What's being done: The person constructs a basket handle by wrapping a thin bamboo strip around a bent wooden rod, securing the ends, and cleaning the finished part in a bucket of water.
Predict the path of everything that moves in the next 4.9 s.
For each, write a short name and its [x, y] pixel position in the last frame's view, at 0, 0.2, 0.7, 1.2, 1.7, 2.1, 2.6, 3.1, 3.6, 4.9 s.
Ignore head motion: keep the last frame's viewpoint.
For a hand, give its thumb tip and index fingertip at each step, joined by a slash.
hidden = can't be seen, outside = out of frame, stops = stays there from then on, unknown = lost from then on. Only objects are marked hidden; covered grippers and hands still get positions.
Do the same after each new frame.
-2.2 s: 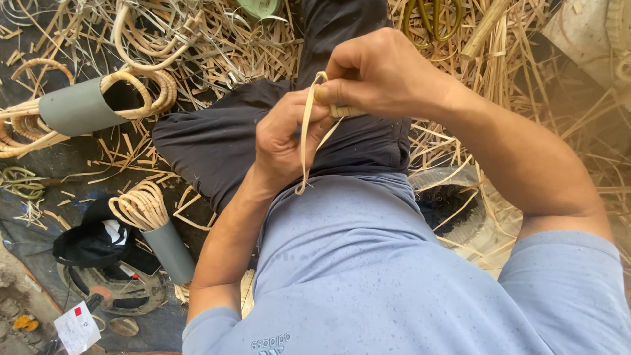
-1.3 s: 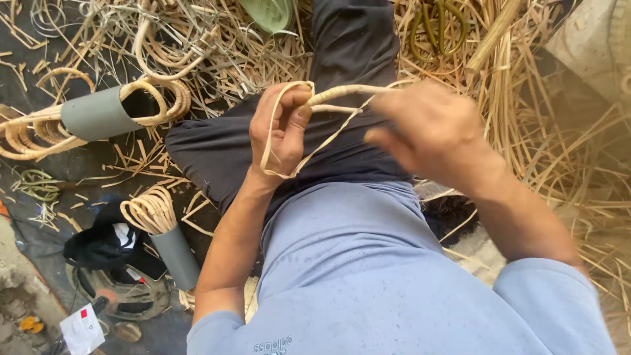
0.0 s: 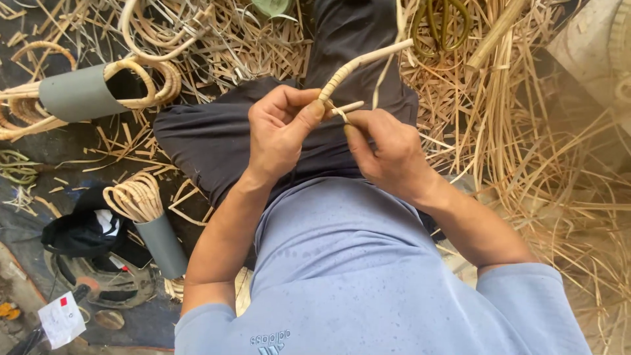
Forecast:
bent wooden rod: [329, 89] [330, 91] [329, 93] [332, 95] [337, 100] [349, 105] [365, 122] [366, 132] [345, 147] [327, 88]
thin bamboo strip: [342, 115] [346, 116] [346, 127] [339, 131] [342, 133] [349, 141] [357, 37] [356, 108] [383, 120] [396, 106]
left hand: [319, 107]/[321, 97] [319, 106]/[322, 97] [321, 107]/[322, 98] [323, 109]/[323, 98] [326, 108]/[329, 100] [339, 115]/[341, 106] [357, 131]/[357, 121] [356, 135]/[358, 123] [334, 144]/[334, 140] [317, 108]/[319, 97]
right hand: [347, 131]/[350, 115] [361, 129]/[361, 120] [357, 141]/[363, 137] [351, 153]/[354, 145] [351, 158]/[354, 151] [357, 170]/[363, 161] [359, 95]/[372, 92] [351, 94]/[362, 91] [415, 113]/[406, 108] [487, 111]/[479, 98]

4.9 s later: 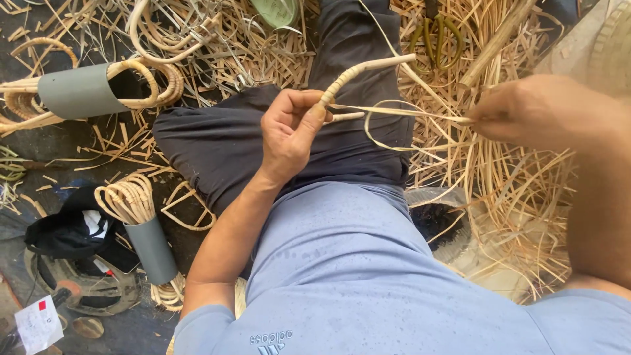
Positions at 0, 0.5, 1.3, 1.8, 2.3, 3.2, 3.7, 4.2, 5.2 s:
bent wooden rod: [331, 91] [335, 92] [386, 144] [384, 128] [221, 125] [41, 118] [112, 104] [240, 94] [243, 94]
thin bamboo strip: [394, 111] [394, 73] [337, 82] [359, 81] [243, 154] [132, 126] [181, 119] [242, 111] [255, 111]
left hand: [321, 108]/[322, 99] [326, 112]/[327, 102] [370, 165]/[392, 155] [361, 152]/[376, 134] [209, 149]/[199, 140] [42, 166]/[46, 162] [103, 143]/[97, 136] [220, 120]/[221, 110] [233, 114]/[231, 103]
right hand: [477, 120]/[469, 109] [353, 120]/[352, 103] [408, 177]/[391, 166] [385, 169]/[381, 146] [276, 174]/[273, 160] [242, 98]/[213, 66] [297, 63]/[274, 45] [262, 120]/[256, 113] [275, 121]/[275, 120]

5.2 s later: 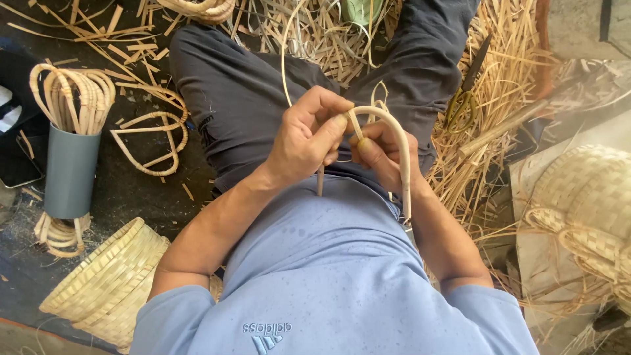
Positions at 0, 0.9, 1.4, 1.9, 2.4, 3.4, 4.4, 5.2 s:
bent wooden rod: [367, 109] [379, 110] [384, 120] [388, 113] [372, 117] [388, 104] [373, 115] [392, 131]
thin bamboo strip: [356, 125] [351, 88] [372, 136] [367, 131] [364, 131] [369, 121] [358, 123] [482, 146]
left hand: [343, 119]/[349, 109] [360, 120]/[367, 106] [361, 133]/[358, 118] [358, 124]/[361, 112] [347, 121]/[358, 110] [357, 111]/[362, 101] [349, 121]/[355, 112] [371, 132]/[368, 129]
right hand: [362, 142]/[355, 140] [383, 139]/[383, 120] [385, 151]/[377, 152] [372, 149]/[370, 147] [374, 145]/[368, 142] [367, 140]/[359, 138] [361, 139]/[354, 136] [392, 122]/[394, 105]

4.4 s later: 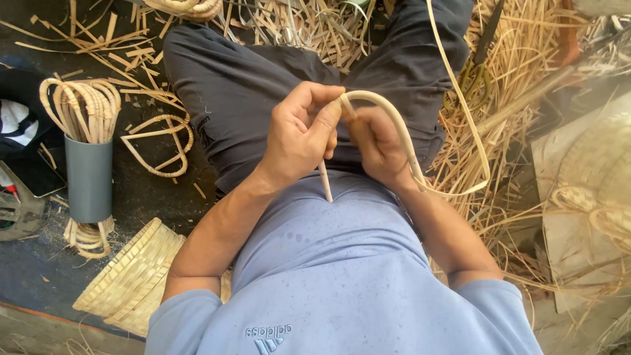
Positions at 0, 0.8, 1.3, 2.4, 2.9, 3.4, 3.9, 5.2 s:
bent wooden rod: [363, 96] [383, 111] [384, 90] [372, 105] [370, 110] [372, 126] [385, 131] [370, 93]
thin bamboo strip: [349, 106] [482, 118] [477, 165] [363, 115] [362, 123] [362, 120] [383, 123] [365, 106]
left hand: [338, 105]/[344, 95] [360, 115]/[358, 111] [353, 89]/[362, 83] [346, 112]/[357, 102] [346, 114]/[358, 102] [354, 130]/[361, 120] [369, 126]/[379, 115] [342, 101]/[353, 88]
right hand: [354, 123]/[348, 121] [380, 101]/[379, 82] [395, 115]/[408, 79] [372, 120]/[360, 125] [377, 136]/[356, 137] [359, 114]/[361, 110] [398, 132]/[397, 123] [380, 129]/[362, 131]

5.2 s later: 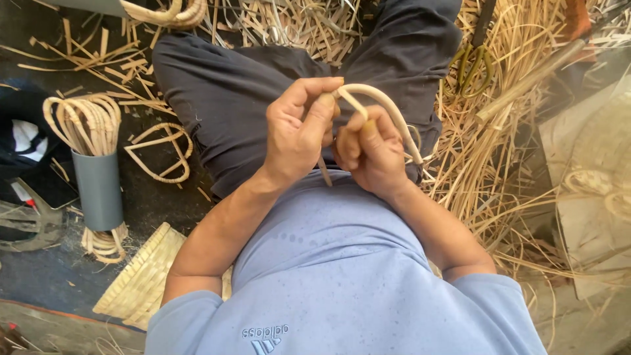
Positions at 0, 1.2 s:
bent wooden rod: [359, 89] [355, 107]
thin bamboo strip: [355, 103] [343, 112]
left hand: [330, 99]/[341, 84] [334, 111]/[335, 105]
right hand: [371, 125]/[354, 129] [370, 134]/[359, 114]

